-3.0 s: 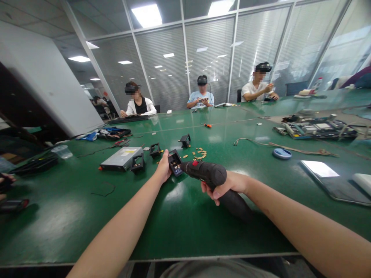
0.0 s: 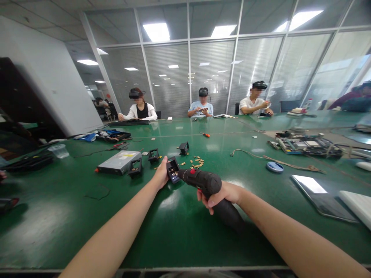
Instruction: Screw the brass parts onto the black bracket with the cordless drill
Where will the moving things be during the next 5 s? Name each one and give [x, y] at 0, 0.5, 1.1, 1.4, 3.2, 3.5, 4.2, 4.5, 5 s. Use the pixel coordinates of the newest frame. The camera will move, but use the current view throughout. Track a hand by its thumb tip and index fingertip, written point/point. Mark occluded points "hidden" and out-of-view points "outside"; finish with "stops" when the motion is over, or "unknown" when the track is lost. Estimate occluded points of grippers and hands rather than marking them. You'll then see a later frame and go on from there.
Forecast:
black and red cordless drill: [209, 185] [209, 184] [211, 184] [212, 188] [217, 203] [217, 212] [214, 186] [215, 178] [212, 176]
right hand: [210, 209]/[200, 200] [211, 207]/[201, 200] [212, 209]/[200, 200] [214, 216]/[199, 201] [169, 174]/[174, 170] [167, 175]/[172, 172] [202, 194]/[195, 195] [214, 198]/[199, 188] [208, 193]/[200, 186]

